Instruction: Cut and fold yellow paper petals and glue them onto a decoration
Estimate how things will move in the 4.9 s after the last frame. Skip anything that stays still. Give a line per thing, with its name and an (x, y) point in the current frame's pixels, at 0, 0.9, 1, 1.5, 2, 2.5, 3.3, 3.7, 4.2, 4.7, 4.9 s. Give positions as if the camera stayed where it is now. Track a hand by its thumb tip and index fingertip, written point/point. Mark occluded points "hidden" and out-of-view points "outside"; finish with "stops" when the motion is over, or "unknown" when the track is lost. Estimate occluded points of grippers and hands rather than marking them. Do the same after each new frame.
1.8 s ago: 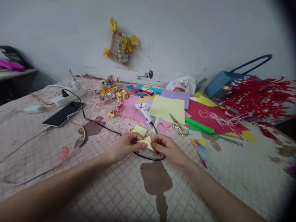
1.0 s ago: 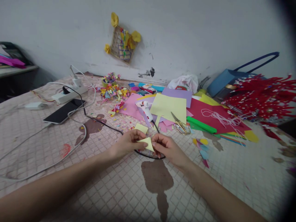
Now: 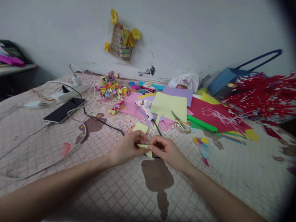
small folded yellow paper: (148, 150) (148, 146) (148, 146) (147, 146) (147, 144) (147, 147) (148, 146) (149, 142) (148, 142) stops
left hand: (150, 150)/(148, 143) (151, 148)/(146, 151) (151, 148)/(147, 151) (149, 144)/(144, 149) (150, 144)/(146, 148) (150, 146)/(145, 149) (147, 135)/(147, 147) (151, 151)/(147, 151) (146, 133)/(150, 148) (147, 139)/(145, 129) (148, 141)/(146, 131)
right hand: (149, 147)/(151, 151) (154, 138)/(152, 147) (151, 143)/(154, 148) (152, 140)/(152, 148) (165, 129)/(152, 145) (150, 145)/(154, 148) (152, 143)/(155, 147) (153, 141)/(157, 146) (157, 145)/(152, 146) (157, 137)/(150, 141) (152, 141)/(152, 146)

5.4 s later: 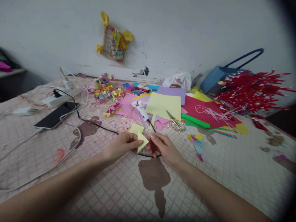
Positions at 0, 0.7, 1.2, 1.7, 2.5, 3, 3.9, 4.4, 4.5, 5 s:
small folded yellow paper: (142, 141) (142, 142) (142, 142) (142, 143) (141, 147) (141, 148) (145, 140) (144, 142) (143, 142) (141, 149)
left hand: (144, 142)/(141, 148) (145, 143)/(141, 149) (145, 144)/(141, 149) (145, 144)/(139, 150) (142, 138)/(138, 146) (141, 135)/(140, 143) (145, 153)/(145, 150) (145, 140)/(146, 149) (143, 136)/(145, 149) (144, 141)/(138, 146)
right hand: (151, 136)/(148, 144) (150, 136)/(147, 144) (148, 138)/(148, 147) (147, 142)/(150, 147) (145, 146)/(150, 150) (146, 146)/(150, 150) (149, 140)/(153, 145) (148, 142)/(153, 146) (148, 143)/(153, 147) (146, 146)/(150, 150)

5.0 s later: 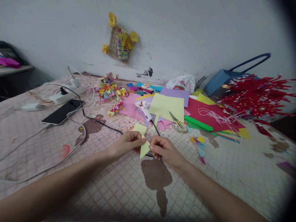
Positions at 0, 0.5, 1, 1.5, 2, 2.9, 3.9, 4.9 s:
small folded yellow paper: (145, 148) (145, 148) (147, 145) (148, 140) (150, 139) (145, 149) (144, 142) (143, 135)
gold-handled scissors: (178, 122) (178, 122) (178, 122) (178, 122) (178, 122) (178, 122) (176, 121) (158, 135)
left hand: (148, 140)/(141, 146) (145, 134)/(144, 145) (150, 143)/(144, 151) (150, 149)/(144, 156) (151, 151)/(143, 155) (147, 139)/(142, 143) (147, 140)/(142, 143) (145, 136)/(141, 140)
right hand: (150, 146)/(154, 150) (150, 146)/(154, 150) (151, 144)/(156, 148) (153, 141)/(157, 146) (154, 140)/(157, 144) (150, 147)/(154, 150) (176, 125)/(181, 125) (156, 136)/(152, 144)

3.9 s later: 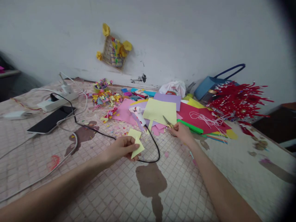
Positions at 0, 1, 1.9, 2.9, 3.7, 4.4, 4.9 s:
small folded yellow paper: (138, 147) (137, 141) (132, 133) (132, 134) (131, 134) (134, 138) (134, 137)
gold-handled scissors: (170, 125) (152, 140) (144, 148) stops
left hand: (141, 145)/(136, 149) (139, 142)/(135, 145) (134, 133)/(130, 136) (134, 134)/(130, 136) (134, 133)/(130, 136) (137, 137)/(132, 140) (137, 137)/(133, 140)
right hand: (170, 129)/(175, 129) (150, 141)/(146, 149) (142, 153)/(146, 163) stops

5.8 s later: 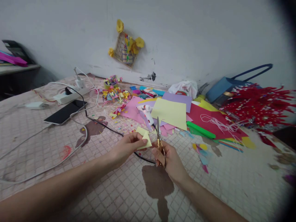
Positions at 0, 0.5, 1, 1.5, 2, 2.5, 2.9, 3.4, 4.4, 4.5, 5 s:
small folded yellow paper: (146, 141) (148, 144) (147, 143) (140, 129) (140, 128) (140, 129) (139, 128) (139, 128) (141, 132) (141, 132) (146, 141)
gold-handled scissors: (159, 141) (162, 140) (158, 144) (152, 146) (151, 148) (152, 149) (152, 148) (152, 149) (153, 149) (153, 149) (173, 129)
left hand: (147, 140)/(144, 144) (150, 146)/(149, 148) (149, 144)/(145, 147) (141, 129)/(139, 131) (141, 129)/(138, 131) (141, 129)/(138, 131) (141, 130)/(138, 131) (141, 129)/(137, 131) (144, 133)/(139, 134) (144, 133)/(140, 134) (149, 141)/(145, 144)
right hand: (150, 149)/(152, 151) (156, 142)/(156, 150) (151, 150)/(153, 154) (152, 150)/(151, 160) (150, 152)/(152, 163) (150, 152)/(154, 163) (151, 152)/(156, 164) (150, 152)/(155, 163) (149, 152)/(154, 163) (149, 152)/(153, 163) (172, 133)/(175, 135)

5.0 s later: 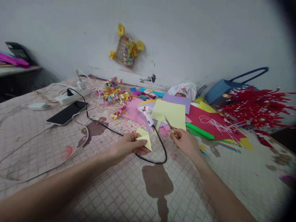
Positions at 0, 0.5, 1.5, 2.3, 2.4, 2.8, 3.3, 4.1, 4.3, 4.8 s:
small folded yellow paper: (146, 141) (148, 148) (152, 148) (152, 141) (152, 141) (153, 142) (151, 145) (150, 148) (150, 149) (148, 145)
left hand: (149, 141)/(145, 144) (152, 149)/(148, 150) (150, 149)/(149, 140) (144, 144)/(150, 136) (143, 146)/(150, 137) (146, 145)/(149, 139) (146, 148)/(149, 142) (152, 147)/(147, 143) (152, 148)/(148, 142) (153, 149)/(148, 146)
right hand: (171, 133)/(175, 136) (167, 135)/(165, 135) (158, 141)/(158, 147) (162, 143)/(158, 140) (162, 144)/(158, 140) (160, 145)/(158, 142) (158, 148)/(157, 146) (152, 150)/(153, 148) (152, 150)/(154, 153) (153, 149)/(155, 154)

